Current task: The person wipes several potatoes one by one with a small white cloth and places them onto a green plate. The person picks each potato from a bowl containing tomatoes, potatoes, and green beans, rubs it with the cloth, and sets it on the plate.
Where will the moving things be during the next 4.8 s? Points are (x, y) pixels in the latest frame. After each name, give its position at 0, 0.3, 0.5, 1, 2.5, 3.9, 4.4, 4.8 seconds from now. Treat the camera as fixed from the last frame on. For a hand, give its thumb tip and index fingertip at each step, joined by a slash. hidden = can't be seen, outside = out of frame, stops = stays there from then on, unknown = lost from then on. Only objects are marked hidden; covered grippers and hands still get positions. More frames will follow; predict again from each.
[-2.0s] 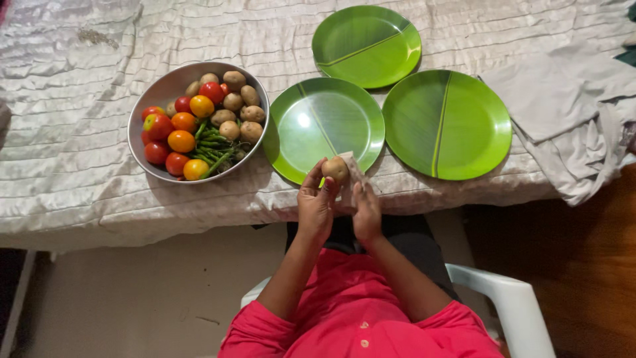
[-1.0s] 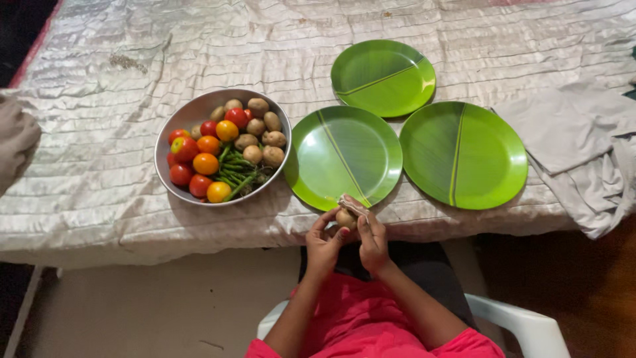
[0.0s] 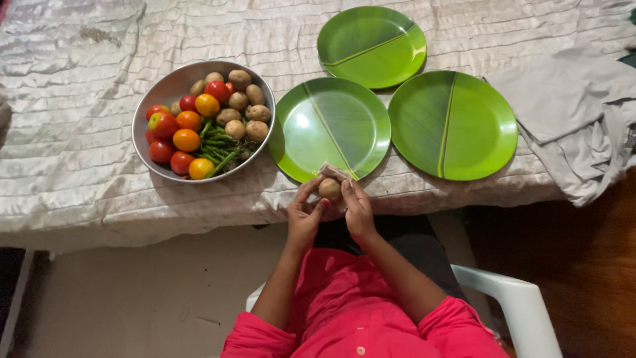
small brown potato: (330, 189) (338, 189) (340, 194) (353, 204) (344, 195) (342, 199) (343, 195) (344, 193)
small white cloth: (337, 176) (344, 183) (347, 185) (350, 182) (347, 182) (352, 201) (355, 202) (352, 212)
left hand: (327, 200)/(321, 179) (338, 202)/(332, 180) (345, 208)/(334, 184) (353, 219)/(343, 191) (342, 211)/(328, 186) (345, 212)/(330, 192) (350, 209)/(335, 186) (350, 207)/(334, 183)
right hand: (347, 180)/(331, 170) (350, 193)/(342, 172) (353, 193)/(339, 179) (366, 188)/(350, 180) (350, 195)/(345, 182) (336, 207)/(340, 183) (357, 186)/(339, 179) (356, 189)/(341, 177)

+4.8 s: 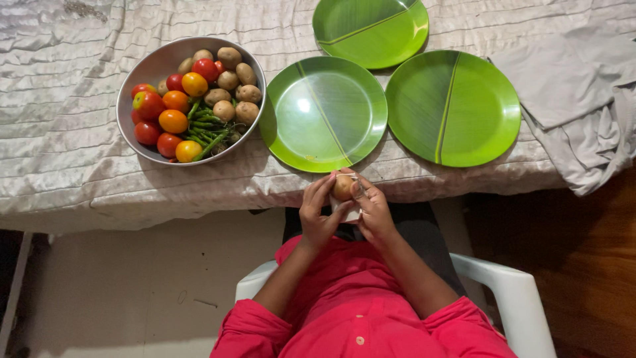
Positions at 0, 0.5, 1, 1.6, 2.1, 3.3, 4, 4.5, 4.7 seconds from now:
small brown potato: (344, 187) (343, 190) (347, 190) (342, 196) (351, 204) (341, 193) (348, 194) stops
small white cloth: (353, 207) (352, 206) (352, 212) (358, 197) (358, 191) (346, 193) (359, 190) stops
left hand: (350, 202)/(333, 178) (343, 202)/(339, 180) (352, 206)/(336, 181) (348, 210)/(333, 190) (360, 220)/(345, 192) (343, 204)/(339, 180) (346, 210)/(343, 183) (342, 207)/(341, 182) (342, 205)/(339, 181)
right hand: (356, 183)/(342, 170) (355, 181)/(342, 172) (362, 183)/(347, 175) (377, 181)/(362, 173) (364, 193)/(351, 174) (334, 203)/(346, 174) (340, 201)/(341, 184) (336, 202)/(342, 181) (343, 199)/(341, 194)

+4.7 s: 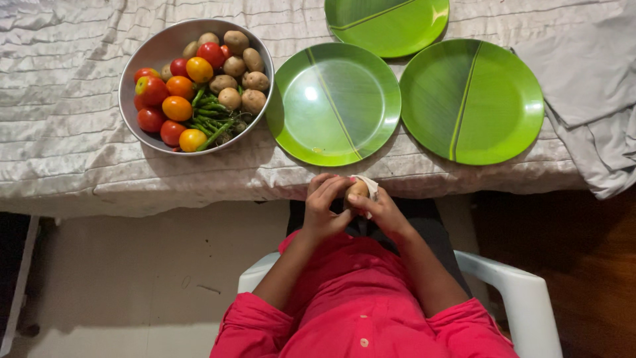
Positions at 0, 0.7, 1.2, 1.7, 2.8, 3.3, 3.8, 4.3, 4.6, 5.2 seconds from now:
small brown potato: (357, 191) (388, 187) (428, 178) (441, 167) (437, 165) (434, 167) (432, 169) (437, 175) (440, 169) (428, 161)
small white cloth: (370, 187) (398, 182) (436, 175) (453, 168) (446, 162) (444, 166) (440, 177) (446, 168) stops
left hand: (352, 206)/(350, 181) (388, 201)/(386, 175) (442, 192)/(436, 163) (444, 178)/(445, 152) (439, 176)/(442, 155) (440, 183)/(434, 153) (444, 179)/(437, 155) (441, 184)/(446, 164) (447, 183)/(437, 156) (431, 174)/(415, 154)
right hand: (352, 198)/(349, 192) (379, 195)/(376, 191) (432, 175)/(413, 178) (449, 165)/(430, 157) (449, 160)/(427, 148) (447, 164)/(424, 155) (446, 163)/(423, 159) (448, 168)/(424, 160) (450, 166)/(425, 159) (443, 174)/(446, 151)

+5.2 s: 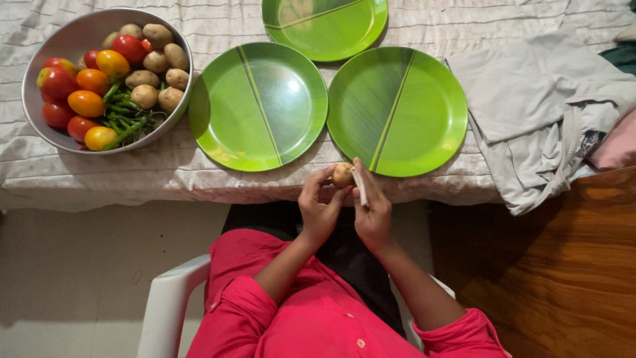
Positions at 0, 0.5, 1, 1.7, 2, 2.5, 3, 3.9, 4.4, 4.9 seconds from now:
small brown potato: (343, 175) (352, 182) (361, 183) (365, 185) (375, 195) (362, 189) (355, 191) (361, 194) (369, 199) (368, 203)
small white cloth: (360, 185) (371, 186) (375, 194) (377, 190) (384, 186) (374, 181) (370, 193) (372, 194) (381, 193) (355, 201)
left hand: (348, 188)/(331, 167) (355, 196)/(347, 177) (358, 196)/(353, 173) (366, 201)/(354, 177) (375, 210)/(364, 183) (364, 205)/(353, 177) (357, 201)/(353, 182) (362, 207)/(359, 184) (365, 209)/(362, 186) (347, 195)/(352, 184)
right hand: (357, 189)/(359, 167) (365, 182)/(361, 165) (383, 172)/(359, 163) (382, 176)/(364, 165) (387, 172)/(365, 165) (377, 177)/(360, 162) (370, 192)/(355, 180) (370, 192)/(362, 182) (383, 181)/(367, 184) (352, 199)/(348, 184)

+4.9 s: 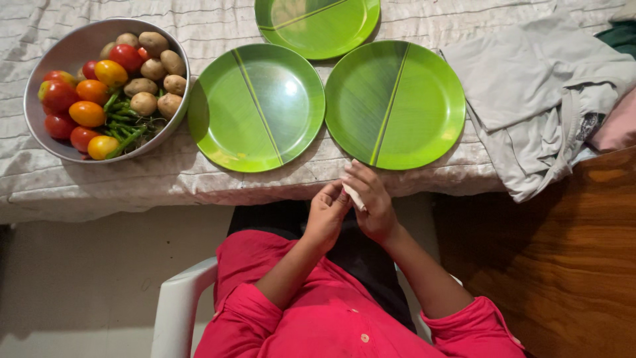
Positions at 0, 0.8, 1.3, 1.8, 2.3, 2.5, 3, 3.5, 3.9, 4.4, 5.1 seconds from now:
small brown potato: (368, 197) (367, 204) (353, 189) (293, 121) (280, 72) (274, 73) (277, 79) stops
small brown potato: (143, 103) (143, 103) (143, 103) (143, 103) (143, 103) (143, 103) (151, 98) (158, 94) (215, 105) (366, 162) (360, 179)
small white cloth: (354, 196) (377, 192) (368, 188) (357, 189) (355, 192) (355, 194) (355, 195) (356, 194) (359, 192) (366, 184) (364, 187)
left hand: (346, 190)/(351, 179) (365, 214)/(353, 191) (351, 202)/(345, 188) (305, 138)/(285, 114) (290, 82)/(269, 49) (286, 85)/(260, 49) (181, 95)/(175, 81) (180, 96)/(163, 74) (235, 117)/(203, 96) (356, 178)/(343, 153) (354, 192)/(343, 160)
right hand: (351, 194)/(346, 179) (379, 177)/(358, 182) (375, 176)/(353, 168) (361, 178)/(347, 166) (360, 178)/(343, 170) (362, 178)/(344, 171) (362, 179)/(343, 175) (364, 178)/(344, 173) (369, 174)/(348, 168) (382, 167)/(358, 161) (371, 176)/(352, 165)

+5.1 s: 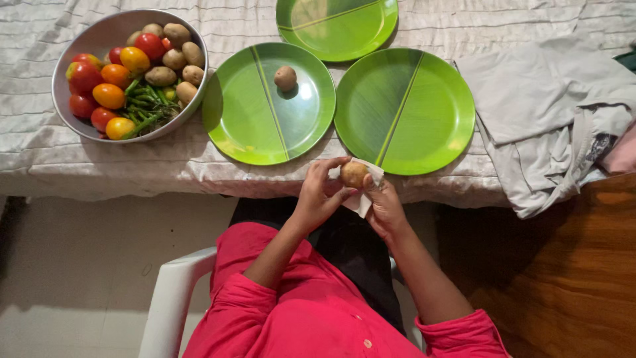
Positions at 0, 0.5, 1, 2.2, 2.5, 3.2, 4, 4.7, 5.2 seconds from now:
left hand: (353, 191)/(343, 159) (350, 196)/(349, 166) (357, 195)/(351, 168) (350, 192)/(342, 164) (355, 197)/(348, 167) (357, 197)/(348, 168) (350, 197)/(356, 171) (354, 192)/(342, 161) (347, 192)/(344, 162)

